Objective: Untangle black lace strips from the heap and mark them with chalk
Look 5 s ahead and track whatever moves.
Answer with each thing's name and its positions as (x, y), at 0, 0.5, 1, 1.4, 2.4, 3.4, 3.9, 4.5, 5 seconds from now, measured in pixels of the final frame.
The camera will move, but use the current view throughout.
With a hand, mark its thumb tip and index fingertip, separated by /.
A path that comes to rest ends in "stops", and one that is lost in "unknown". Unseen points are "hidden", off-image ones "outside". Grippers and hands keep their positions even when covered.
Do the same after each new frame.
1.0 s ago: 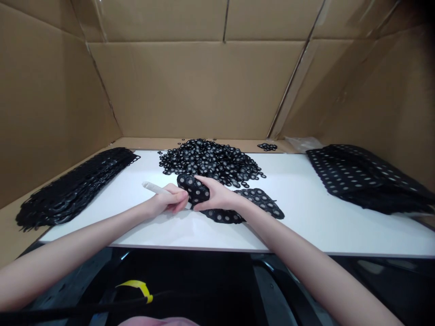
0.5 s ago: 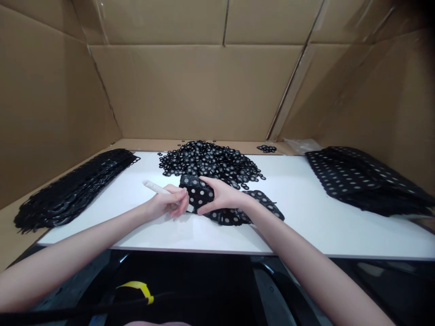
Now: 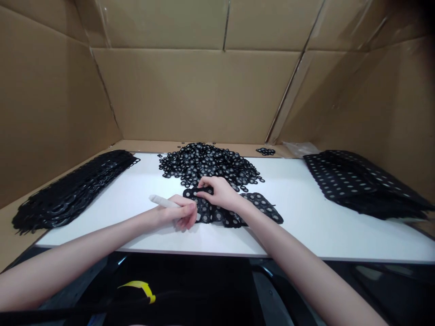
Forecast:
white pen-shaped tool: (171, 206) (165, 191) (165, 189) (166, 192) (169, 196) (162, 192) stops
left hand: (196, 204)/(188, 225) (186, 184)/(182, 202) (186, 183)/(181, 202) (188, 186)/(182, 204) (191, 193)/(180, 209) (182, 186)/(176, 206) (185, 189)/(179, 208) (185, 190)/(178, 209) (187, 190)/(175, 209)
right hand: (197, 194)/(199, 191) (199, 195)/(200, 194) (197, 195)/(199, 195) (197, 196)/(201, 196) (198, 197)/(200, 198) (192, 204)/(198, 198) stops

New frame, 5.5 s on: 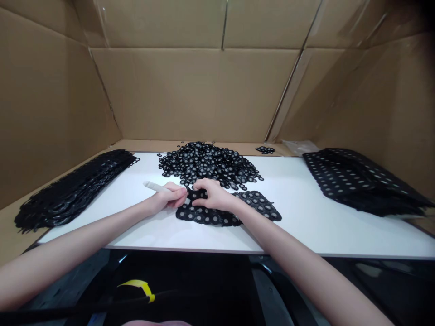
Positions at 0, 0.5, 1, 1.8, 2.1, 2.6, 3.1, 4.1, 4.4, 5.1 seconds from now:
left hand: (187, 189)/(174, 207) (188, 192)/(176, 210) (180, 181)/(177, 201) (184, 189)/(178, 209) stops
right hand: (193, 204)/(197, 196) (191, 206)/(196, 196) (190, 207)/(206, 199) (192, 209)/(207, 199) (192, 209)/(207, 199) (191, 210)/(206, 199) (191, 209)/(202, 201) (191, 210)/(204, 202) stops

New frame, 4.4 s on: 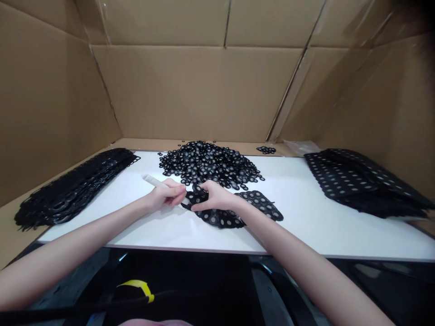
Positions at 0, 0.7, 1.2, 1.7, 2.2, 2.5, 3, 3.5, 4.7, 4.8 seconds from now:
left hand: (186, 186)/(170, 206) (187, 188)/(172, 208) (184, 185)/(172, 204) (178, 175)/(171, 194) (184, 179)/(182, 197) (187, 182)/(184, 200) (188, 183)/(179, 200) (192, 186)/(181, 202) (184, 180)/(179, 200) (185, 181)/(180, 200)
right hand: (192, 210)/(207, 199) (192, 210)/(207, 199) (195, 210)/(204, 199) (197, 188)/(199, 194) (198, 192)/(198, 192) (197, 193)/(199, 193) (197, 193)/(200, 194) (197, 194)/(199, 194) (194, 199)/(204, 196) (194, 199)/(204, 196)

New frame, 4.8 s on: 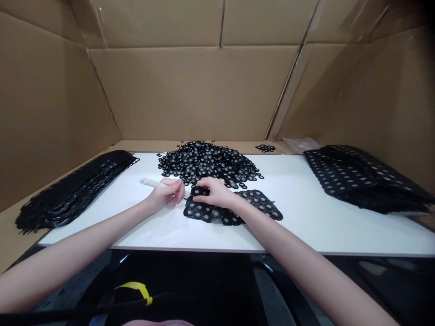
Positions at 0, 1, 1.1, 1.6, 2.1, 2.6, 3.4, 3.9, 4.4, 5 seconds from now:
left hand: (183, 181)/(179, 201) (186, 186)/(173, 204) (185, 185)/(172, 204) (186, 186)/(175, 205) (187, 189)/(176, 208) (183, 183)/(182, 201) (183, 189)/(175, 209) (185, 190)/(170, 209) (182, 187)/(175, 207) (179, 182)/(170, 204)
right hand: (193, 199)/(203, 195) (194, 199)/(202, 195) (194, 199)/(202, 195) (194, 199)/(203, 195) (193, 199)/(203, 195) (190, 204)/(209, 196) (193, 206)/(205, 199) (192, 206)/(203, 199) (189, 208)/(201, 199) (190, 208)/(195, 204)

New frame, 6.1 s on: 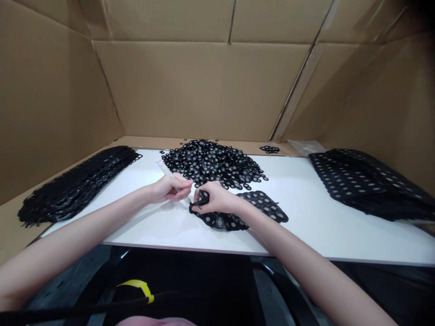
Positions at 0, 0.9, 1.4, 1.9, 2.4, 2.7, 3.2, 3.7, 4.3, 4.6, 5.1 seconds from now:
white pen-shaped tool: (172, 179) (166, 182) (167, 181) (169, 181) (171, 183) (172, 183) (158, 172) (150, 170) (140, 177) stops
black perforated lace strip: (236, 213) (236, 213) (236, 213) (236, 213) (236, 213) (236, 213) (235, 212) (233, 212) (232, 209) (234, 183) (218, 134)
left hand: (195, 182)/(175, 197) (190, 181)/(174, 199) (191, 180)/(176, 200) (193, 182)/(175, 200) (193, 184)/(177, 203) (193, 186)/(175, 203) (180, 168)/(175, 183) (147, 171)/(155, 171) (196, 188)/(192, 188) (214, 155)/(211, 155) (201, 108)/(203, 104)
right hand: (194, 209)/(197, 205) (194, 209)/(197, 205) (195, 209)/(198, 205) (194, 209)/(197, 206) (195, 209)/(198, 206) (195, 209)/(198, 206) (193, 209)/(198, 202) (196, 191)/(196, 188) (205, 176)/(205, 170) (194, 211)/(189, 213) (233, 151)/(214, 150)

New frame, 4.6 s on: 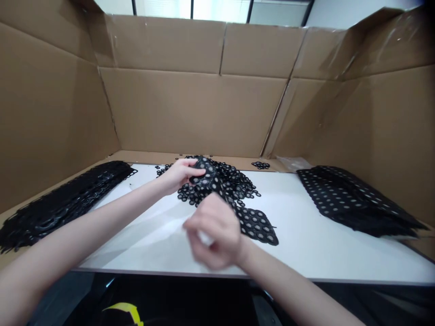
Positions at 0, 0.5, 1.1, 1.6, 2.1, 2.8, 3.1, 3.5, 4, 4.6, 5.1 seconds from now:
black perforated lace strip: (228, 201) (211, 156) (194, 200) (184, 220) (186, 220) stops
left hand: (208, 174)/(205, 173) (195, 134)/(197, 130) (174, 214)/(158, 227) (212, 189)/(215, 177) (208, 188)/(197, 167) (212, 197)/(210, 190) stops
right hand: (189, 232)/(184, 234) (226, 170)/(208, 168) (207, 174)/(203, 180) (210, 180)/(211, 190) (215, 178)/(212, 173) (207, 188)/(207, 187) (208, 187)/(208, 193) (209, 184)/(210, 194) (210, 182)/(211, 191) (210, 185)/(209, 191) (215, 178)/(212, 182)

